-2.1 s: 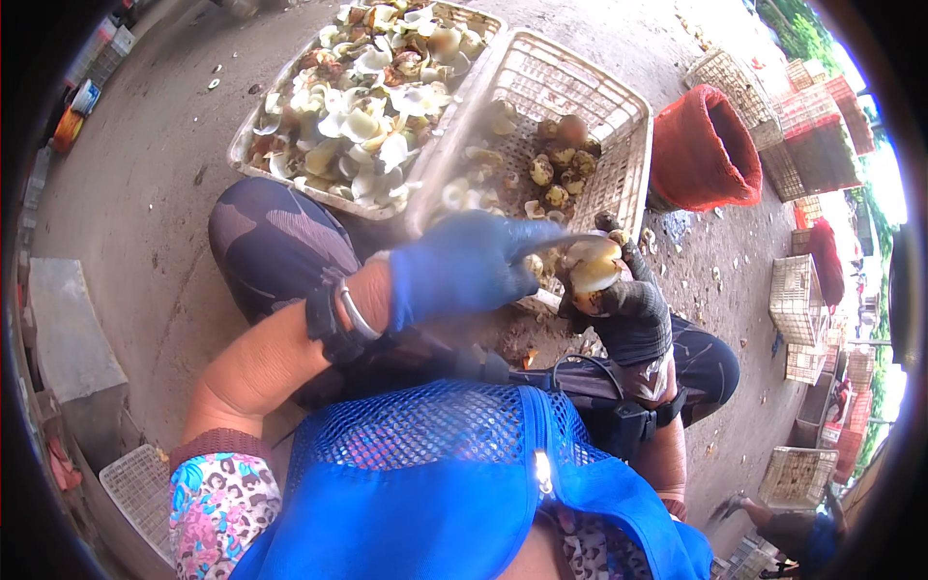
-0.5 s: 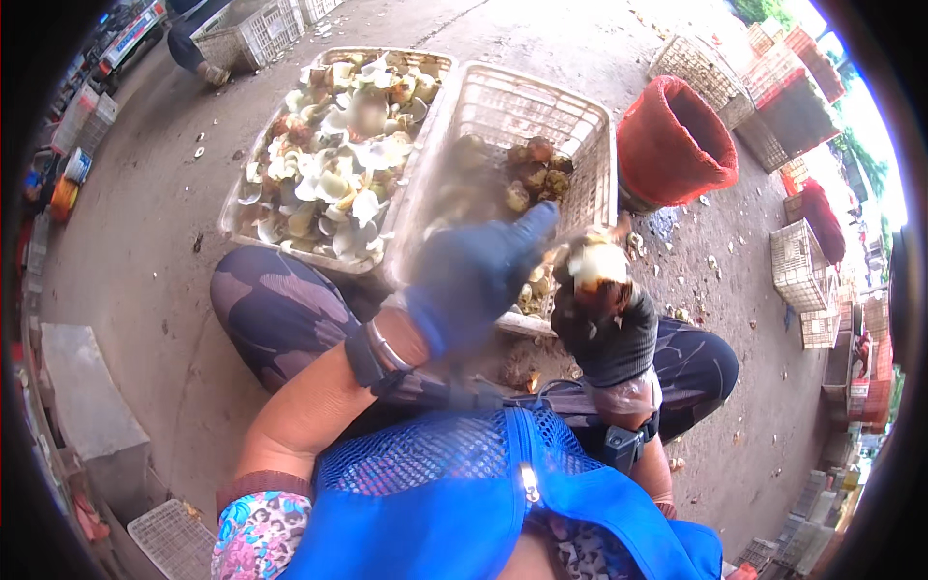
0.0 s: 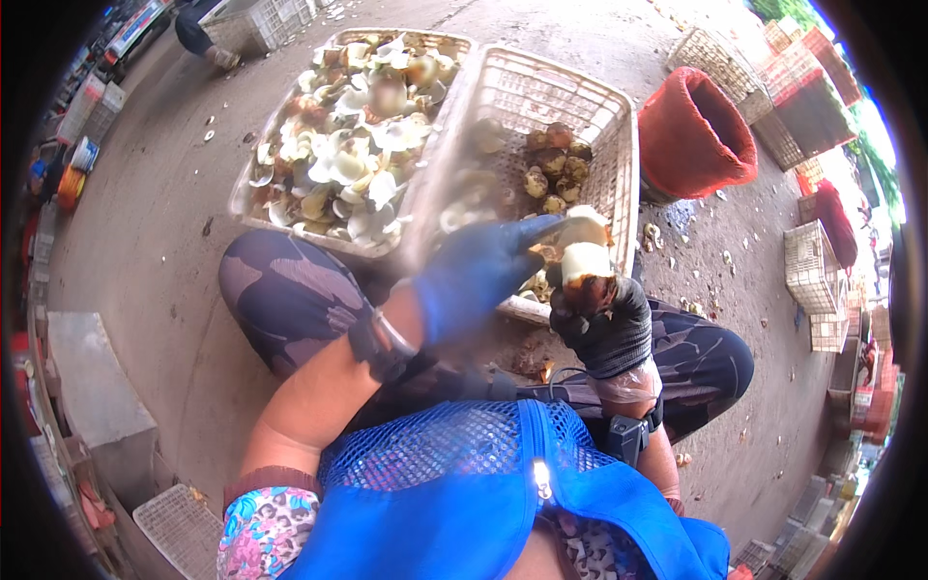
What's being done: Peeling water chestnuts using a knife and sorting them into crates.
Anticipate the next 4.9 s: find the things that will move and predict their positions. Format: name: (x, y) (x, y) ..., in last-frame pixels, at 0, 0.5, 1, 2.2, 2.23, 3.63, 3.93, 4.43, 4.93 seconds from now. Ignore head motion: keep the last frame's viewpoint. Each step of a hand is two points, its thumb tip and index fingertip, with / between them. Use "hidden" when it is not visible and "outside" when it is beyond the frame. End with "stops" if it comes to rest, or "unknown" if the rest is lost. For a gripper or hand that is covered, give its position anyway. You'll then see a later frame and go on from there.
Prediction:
curved peeling knife: (548, 241) (535, 275) (518, 205) (460, 189) (454, 186) (481, 160) (372, 61) (425, 125) (473, 141)
small onion bulb: (587, 275) (575, 260) (570, 246) (506, 247) (503, 240) (732, 111) hidden hidden hidden
left hand: (530, 257)/(546, 225) (556, 288)/(555, 258) (540, 252)/(541, 220) (490, 251)/(498, 251) (490, 249)/(496, 251) (479, 214)/(487, 189) (399, 51)/(405, 40) (449, 149)/(445, 132) (461, 158)/(467, 121)
right hand: (596, 295)/(569, 263) (577, 283)/(574, 257) (580, 250)/(573, 211) (530, 268)/(528, 212) (535, 259)/(534, 210) (725, 125)/(704, 124) (593, 131)/(589, 140) (532, 202)/(532, 185) (548, 125)/(522, 121)

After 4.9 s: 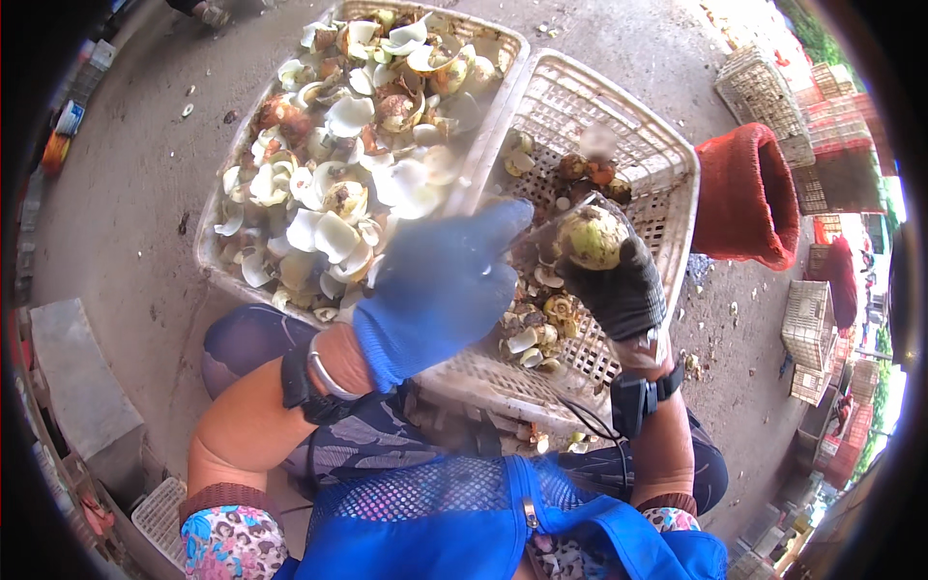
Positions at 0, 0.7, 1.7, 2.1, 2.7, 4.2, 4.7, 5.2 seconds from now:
curved peeling knife: (525, 236) (598, 424) (593, 427) (579, 428) (563, 416) (583, 356) (604, 390) (597, 432)
pale dirty onion bulb: (592, 238) (626, 429) (642, 448) (633, 458) (606, 472) (623, 411) (642, 418) (634, 424)
left hand: (505, 260)/(522, 201) (556, 388)/(627, 361) (538, 434)/(592, 401) (540, 429)/(599, 397) (508, 425)/(579, 368) (585, 408)/(583, 394) (608, 426)/(641, 385) (576, 408)/(621, 377)
right hand: (630, 243)/(589, 196) (616, 478)/(665, 337) (642, 481)/(662, 386) (632, 483)/(637, 411) (629, 497)/(611, 402) (620, 444)/(640, 364) (634, 454)/(653, 364) (615, 455)/(651, 364)

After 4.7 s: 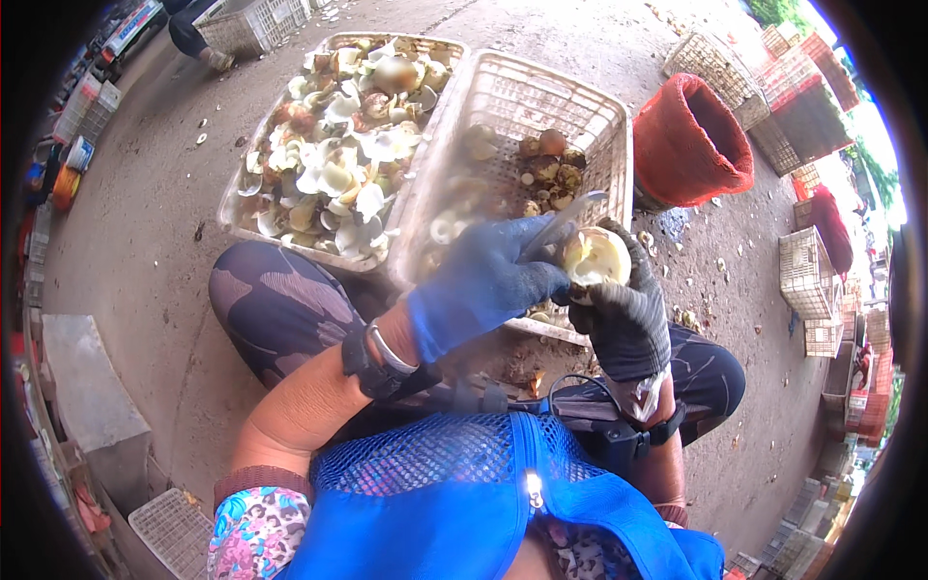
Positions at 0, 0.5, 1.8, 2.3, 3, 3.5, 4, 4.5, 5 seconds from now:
curved peeling knife: (545, 232) (559, 288) (543, 292) (515, 218) (551, 263) (562, 276) (542, 245) (532, 260) (514, 244)
pale dirty onion bulb: (596, 261) (593, 274) (594, 289) (573, 287) (599, 277) (605, 280) (577, 278) (554, 287) (540, 298)
left hand: (562, 270)/(579, 224) (532, 268)/(558, 221) (537, 296)/(554, 249) (523, 254)/(530, 208) (533, 294)/(549, 245) (541, 278)/(567, 233) (551, 279)/(554, 270) (559, 303)/(531, 283) (539, 314)/(533, 290)
right hand: (595, 286)/(598, 227) (579, 295)/(595, 226) (588, 310)/(588, 243) (574, 316)/(577, 241) (629, 277)/(596, 233) (644, 274)/(603, 254) (574, 303)/(581, 256) (579, 265)/(545, 268) (566, 278)/(534, 273)

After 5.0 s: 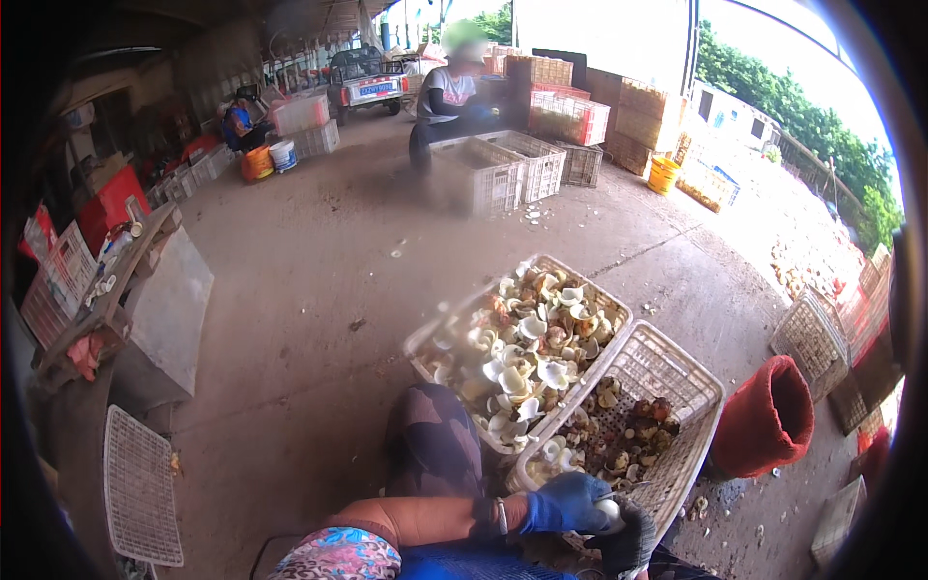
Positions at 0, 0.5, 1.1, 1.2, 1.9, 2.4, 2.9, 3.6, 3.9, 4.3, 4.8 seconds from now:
curved peeling knife: (611, 470) (604, 457) (589, 422) (593, 434) (564, 478) (578, 507) (613, 378) (599, 384) (611, 382) (625, 416) (619, 415)
pale dirty onion bulb: (608, 513) (615, 493) (610, 448) (610, 461) (666, 455) hidden hidden hidden hidden hidden hidden
reddish-brown onion bulb: (660, 410) (660, 410) (660, 410) (660, 410) (660, 410) (660, 410) (660, 410) (637, 401) (635, 373) (653, 433) (667, 466)
left hand: (605, 521)/(606, 506) (615, 491)/(622, 474) (602, 450)/(608, 445) (606, 465)/(608, 458) (551, 499)/(559, 477) (556, 523)/(575, 508) (608, 407)/(614, 381) (590, 409)/(595, 385) (619, 402)/(611, 363) (619, 453)/(644, 410) (619, 456)/(630, 423)
right hand: (631, 505)/(610, 497) (636, 502)/(620, 486) (641, 495)/(671, 476) (628, 498)/(654, 472) (678, 466)/(669, 457) (741, 446)/(732, 452) (684, 415)/(687, 416) (641, 406)/(645, 403) (658, 390)/(638, 379) (665, 459)/(653, 428) (636, 492)/(667, 452)

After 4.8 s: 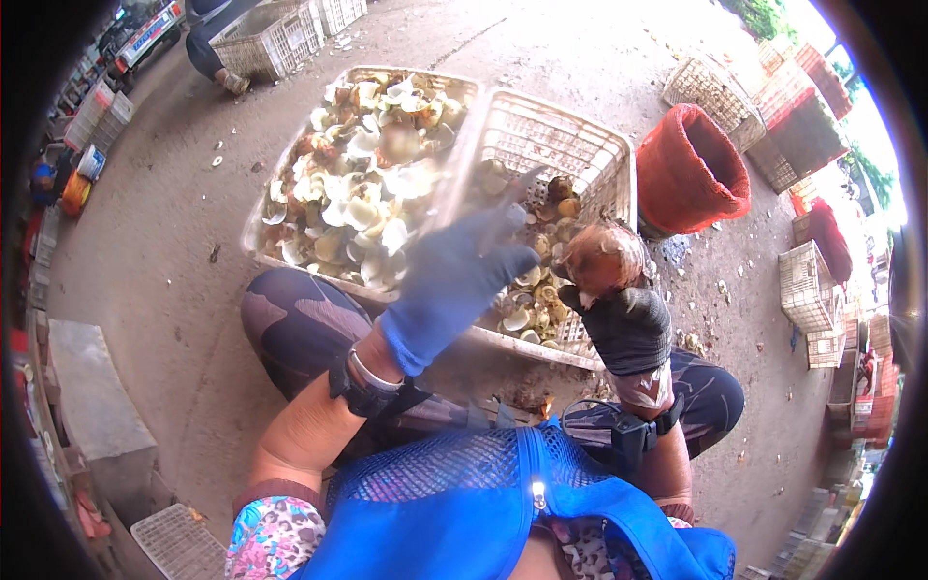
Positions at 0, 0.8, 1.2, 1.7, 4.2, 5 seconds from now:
curved peeling knife: (505, 207) (576, 303) (520, 285) (579, 316) (553, 303) (531, 321)
reddish-brown onion bulb: (603, 261) (589, 301) (621, 299) (595, 298) (621, 294) (574, 338)
left hand: (529, 262)/(525, 212) (530, 289)/(544, 240) (522, 285)/(534, 254) (543, 307)/(568, 260) (524, 309)/(548, 264) (523, 306)/(544, 266)
right hand: (575, 299)/(594, 234) (578, 318)/(593, 236) (623, 316)/(631, 239) (569, 318)/(605, 236) (625, 318)/(609, 263) (619, 315)/(558, 284)

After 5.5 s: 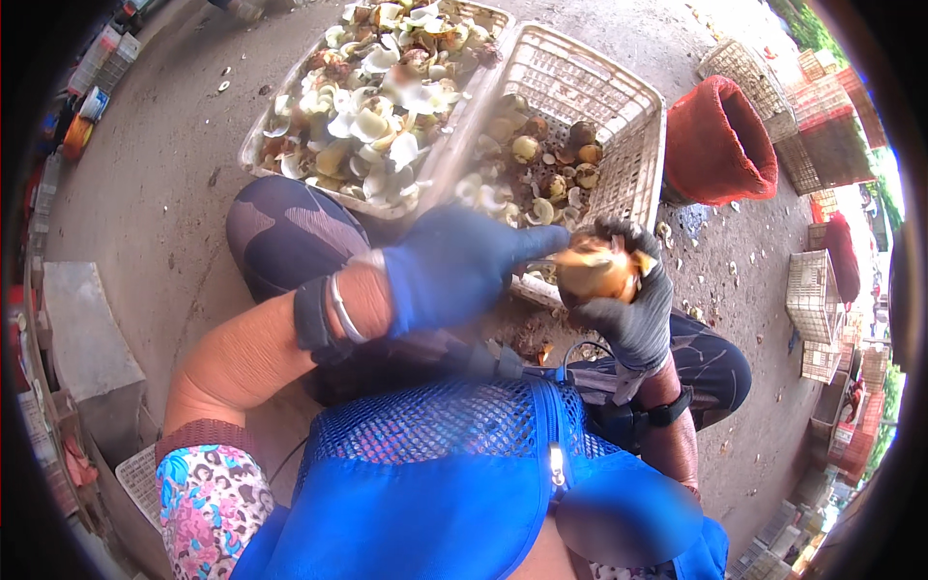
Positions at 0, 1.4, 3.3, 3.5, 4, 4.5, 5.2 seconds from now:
curved peeling knife: (551, 258) (607, 234) (542, 231) (556, 261) (548, 235) (549, 256) hidden
reddish-brown onion bulb: (596, 270) (653, 245) (592, 270) (601, 267) (600, 274) (561, 283) (558, 253)
left hand: (520, 297)/(558, 229) (587, 252)/(618, 211) (545, 206)/(556, 184) (526, 240)/(554, 217) (513, 250)/(543, 233) (554, 263)/(550, 243) (550, 262)/(549, 244)
right hand: (570, 303)/(601, 220) (684, 244)/(647, 221) (559, 281)/(566, 244) (567, 274)/(578, 239) (624, 265)/(603, 237) (563, 283)/(560, 259) (550, 269)/(542, 236)

